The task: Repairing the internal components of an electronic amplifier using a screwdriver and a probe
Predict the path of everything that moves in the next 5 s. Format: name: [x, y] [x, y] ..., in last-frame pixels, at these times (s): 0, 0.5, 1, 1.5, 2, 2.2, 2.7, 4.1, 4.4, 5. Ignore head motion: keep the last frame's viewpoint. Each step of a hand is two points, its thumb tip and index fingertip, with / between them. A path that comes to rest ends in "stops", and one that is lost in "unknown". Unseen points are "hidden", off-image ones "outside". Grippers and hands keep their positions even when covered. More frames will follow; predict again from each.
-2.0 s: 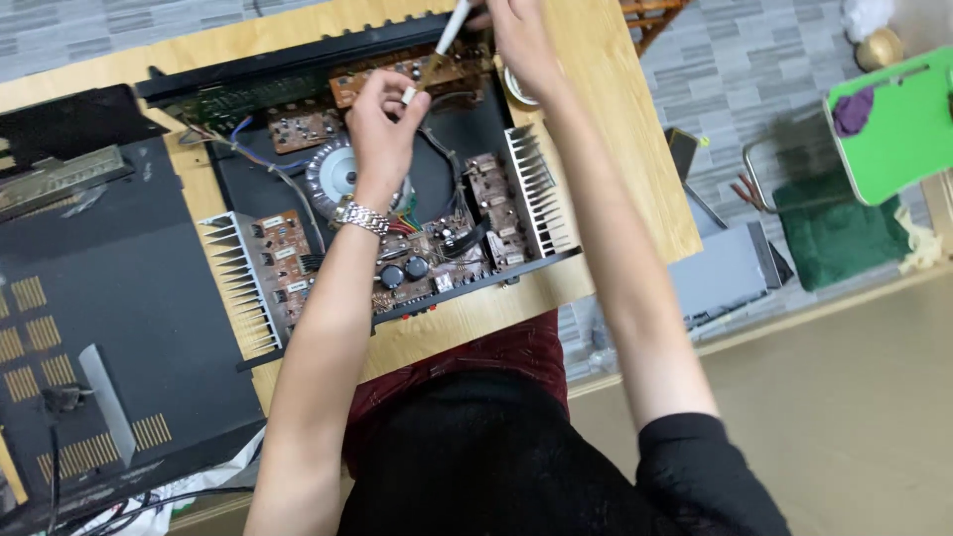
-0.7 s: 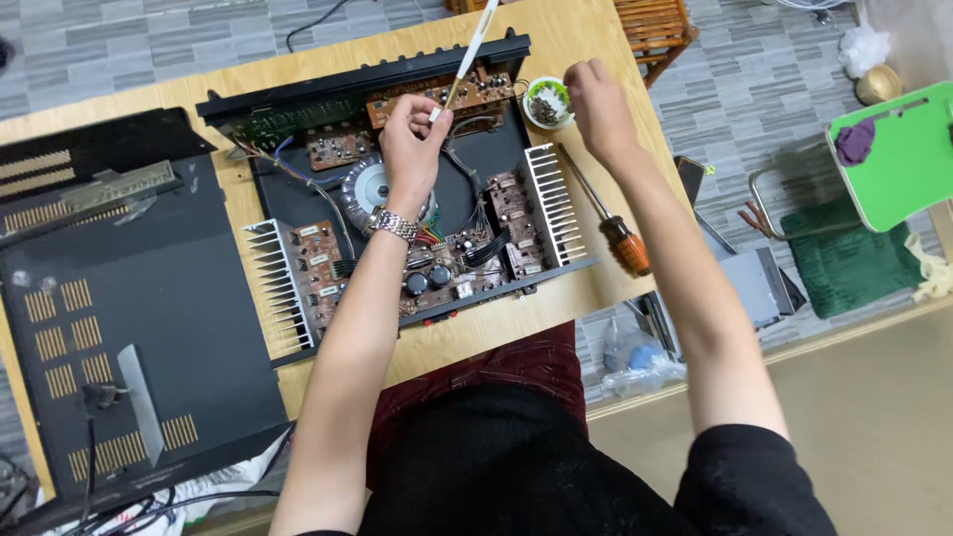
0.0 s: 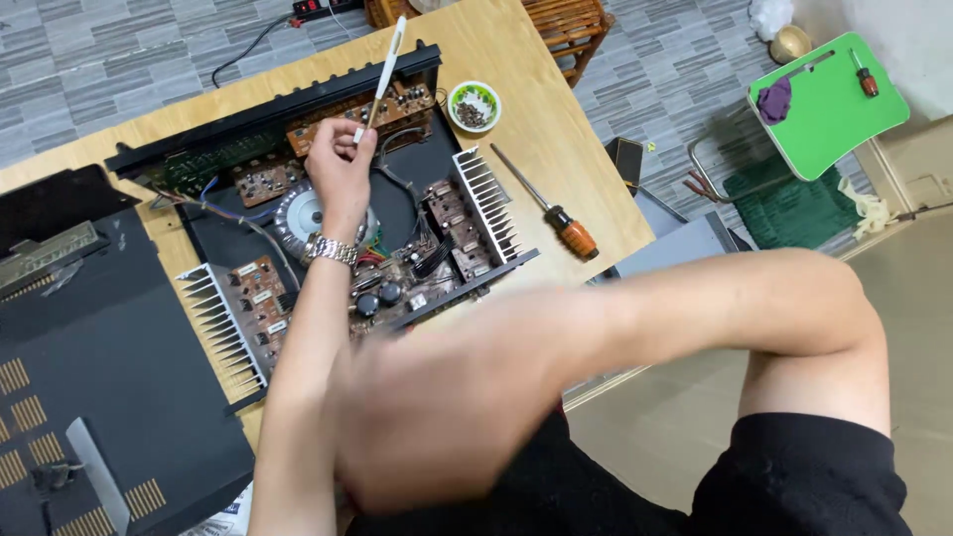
white-handled toothbrush with yellow head: [386, 74] [390, 78] [390, 76] [390, 71] [389, 70] [390, 71] [379, 72] [378, 93] [381, 90] [381, 83]
small white wire connector: [359, 136] [357, 139] [358, 139] [358, 139] [355, 136] [353, 138] [348, 135] [335, 131] stops
left hand: [370, 129]/[363, 132] [367, 134]/[361, 133] [367, 133]/[361, 135] [368, 136]/[361, 137] [364, 132]/[357, 131] [363, 132]/[357, 137] [359, 129]/[352, 134] [340, 127]/[338, 128] stops
right hand: [367, 440]/[433, 437] [432, 404]/[410, 386] [429, 349]/[417, 338] [469, 266]/[459, 259] [491, 118]/[492, 108] [487, 108]/[486, 100] [386, 55]/[394, 54] [389, 51]/[387, 87] [389, 51]/[384, 85] [374, 56]/[375, 73]

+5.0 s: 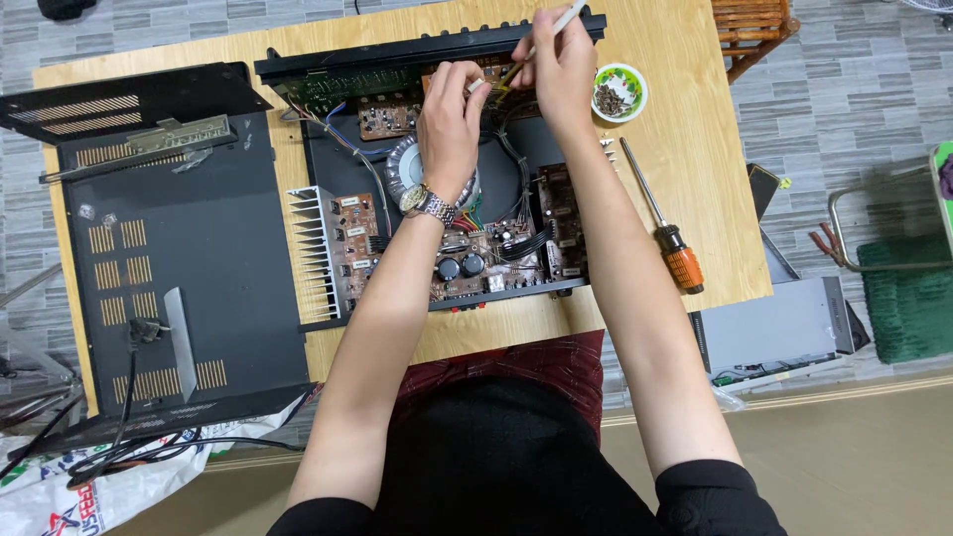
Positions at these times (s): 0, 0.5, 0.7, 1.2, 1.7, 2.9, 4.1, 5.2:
white-handled toothbrush with yellow head: [539, 43] [534, 36] [535, 41] [541, 42] [642, 15] [496, 81] stops
left hand: [484, 82]/[481, 83] [484, 82]/[482, 80] [486, 84]/[484, 81] [481, 82]/[488, 75] [490, 91]/[489, 81] [482, 91]/[475, 89] [452, 106]/[459, 90] [450, 112]/[459, 99]
right hand: [543, 11]/[535, 30] [525, 24]/[517, 52] [531, 18]/[525, 45] [541, 9]/[541, 35] [618, 14]/[600, 42] [511, 89]/[507, 83] [513, 90]/[499, 79] [500, 96]/[507, 87]

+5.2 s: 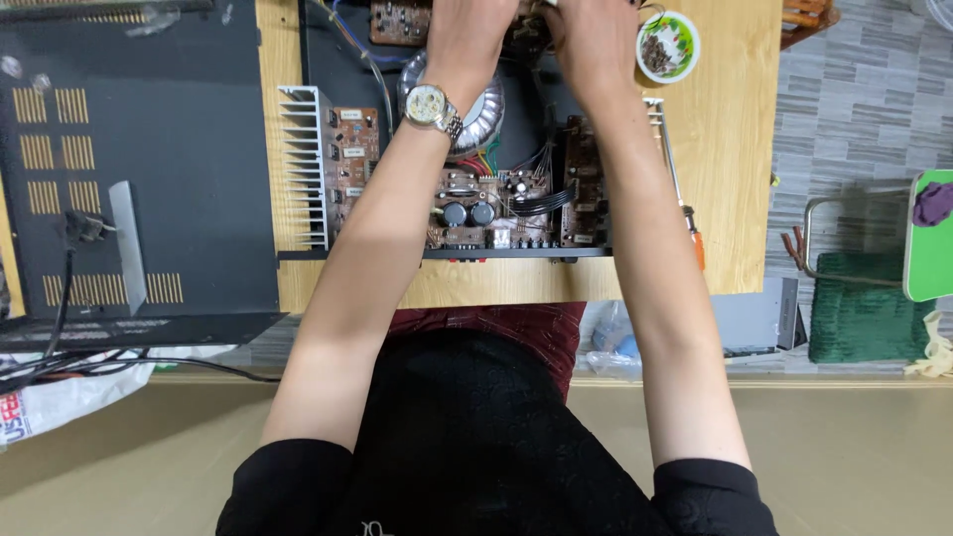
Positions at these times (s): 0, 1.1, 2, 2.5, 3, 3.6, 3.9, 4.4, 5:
white-handled toothbrush with yellow head: [551, 3] [670, 71] [581, 73] [597, 70] [602, 73] [514, 46] [521, 27] [528, 22] [485, 52]
left hand: [494, 22]/[508, 7] [615, 345]/[600, 350] [632, 340]/[620, 348] [634, 340]/[620, 346] [636, 337]/[617, 345] [632, 335]/[619, 343] [633, 334]/[620, 344] [632, 336]/[621, 343] [629, 331]/[612, 341]
right hand: [550, 16]/[561, 6] [707, 74]/[664, 50] [564, 130]/[571, 66] [588, 124]/[582, 62] [580, 131]/[577, 66] [470, 116]/[451, 96] [472, 87]/[454, 65] [465, 82]/[443, 55] [430, 117]/[404, 95]

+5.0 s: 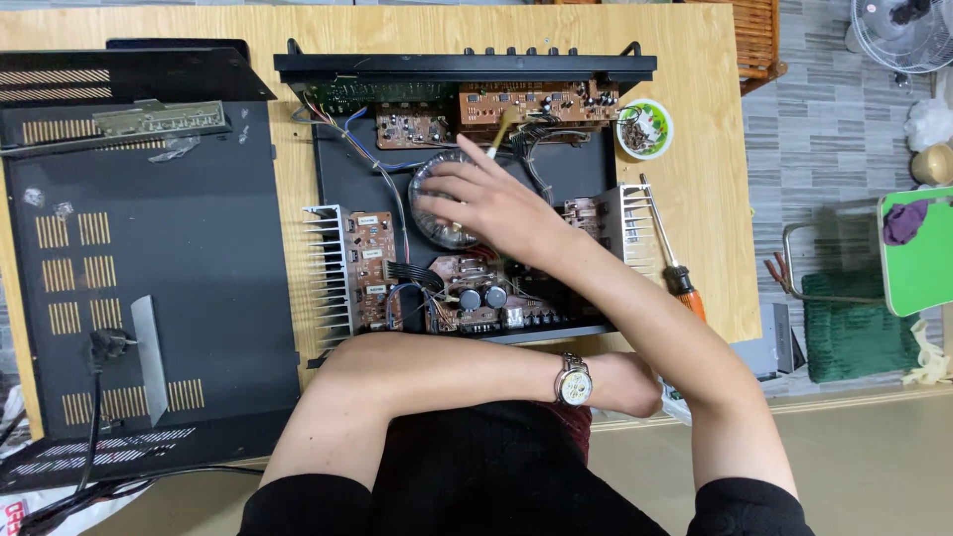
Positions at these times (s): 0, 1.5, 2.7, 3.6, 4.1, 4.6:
white-handled toothbrush with yellow head: [488, 158] [463, 145] [444, 170] [475, 152] [482, 139] [490, 143]
right hand: [441, 216]/[417, 201] [411, 209]/[422, 217] [415, 252]/[426, 254] [421, 214]/[432, 223] [426, 206]/[438, 214] [432, 208]/[441, 218]

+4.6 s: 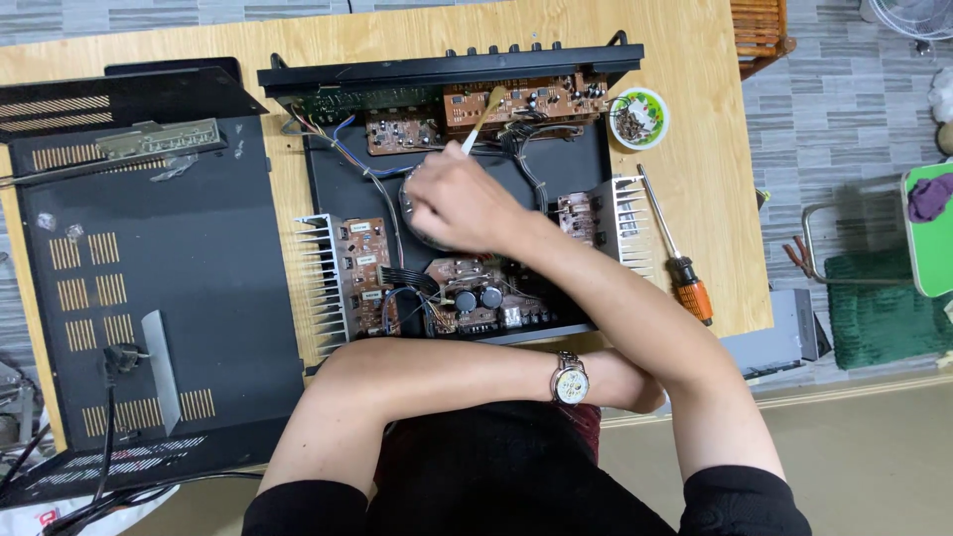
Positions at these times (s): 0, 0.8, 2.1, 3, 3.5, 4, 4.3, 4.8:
white-handled toothbrush with yellow head: [469, 141] [485, 126] [694, 276] [669, 183] [615, 113] [591, 105] [615, 122] [604, 112]
right hand: [414, 210]/[426, 218] [420, 179]/[433, 190] [823, 299]/[709, 265] [708, 203]/[710, 189] [659, 138]/[667, 133] [624, 113]/[617, 113] [653, 142]/[651, 148] [638, 126]/[641, 145]

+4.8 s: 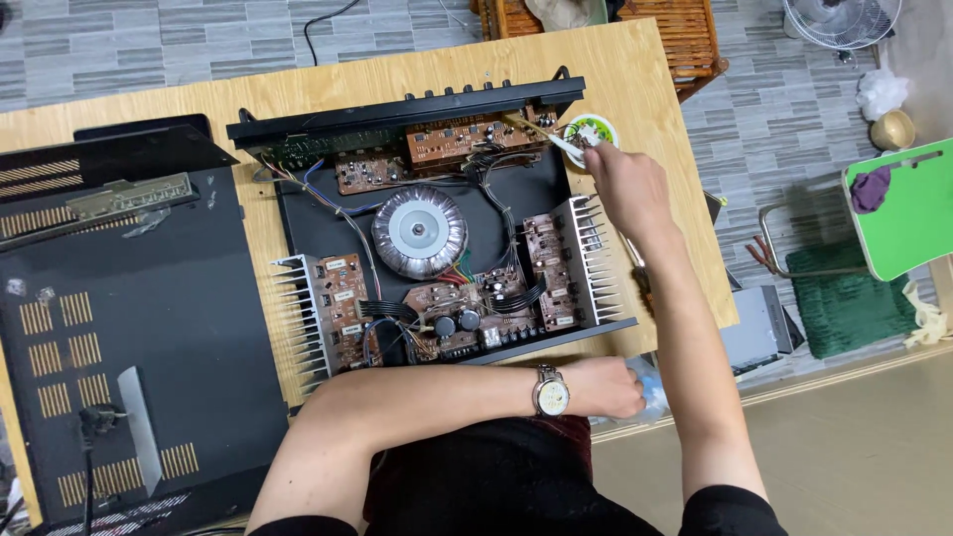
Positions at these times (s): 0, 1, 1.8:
white-handled toothbrush with yellow head: [560, 143] [578, 163] [676, 275]
left hand: [628, 394]/[622, 399] [628, 394]/[624, 399] [661, 428]/[644, 411]
right hand: [591, 154]/[597, 170] [606, 182]/[621, 204] [682, 305]/[660, 329]

